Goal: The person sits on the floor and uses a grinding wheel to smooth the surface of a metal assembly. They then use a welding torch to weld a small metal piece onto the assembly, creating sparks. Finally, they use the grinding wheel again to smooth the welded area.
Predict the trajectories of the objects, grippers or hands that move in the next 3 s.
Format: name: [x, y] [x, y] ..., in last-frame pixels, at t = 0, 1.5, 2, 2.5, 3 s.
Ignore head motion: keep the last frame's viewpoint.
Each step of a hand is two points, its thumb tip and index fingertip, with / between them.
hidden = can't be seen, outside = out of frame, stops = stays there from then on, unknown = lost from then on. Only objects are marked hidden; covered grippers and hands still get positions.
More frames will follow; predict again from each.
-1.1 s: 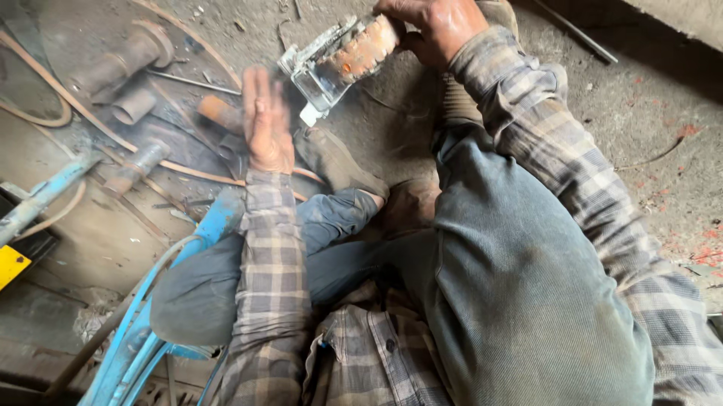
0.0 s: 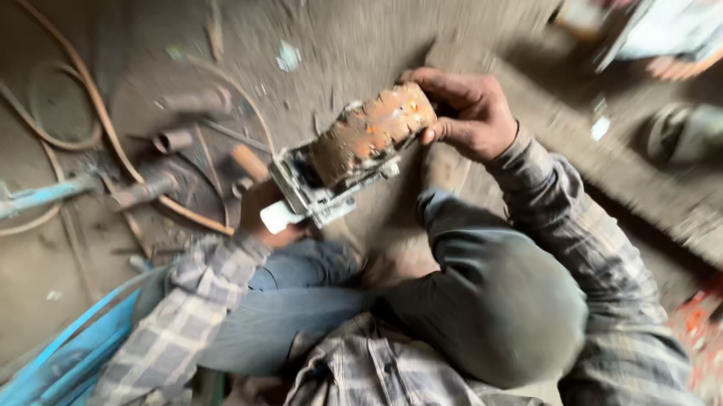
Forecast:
caster wheel assembly with orange tread and metal bracket: [345, 156] [308, 112] [359, 72] [382, 35] [361, 54]
left hand: [311, 213]/[301, 187] [322, 193]/[318, 189] [359, 172]/[358, 154] [383, 90]/[367, 91] [350, 109]/[338, 91]
right hand: [425, 140]/[404, 80] [640, 211]/[629, 180] [356, 276]/[335, 220] [327, 252]/[297, 222] [327, 306]/[290, 267]

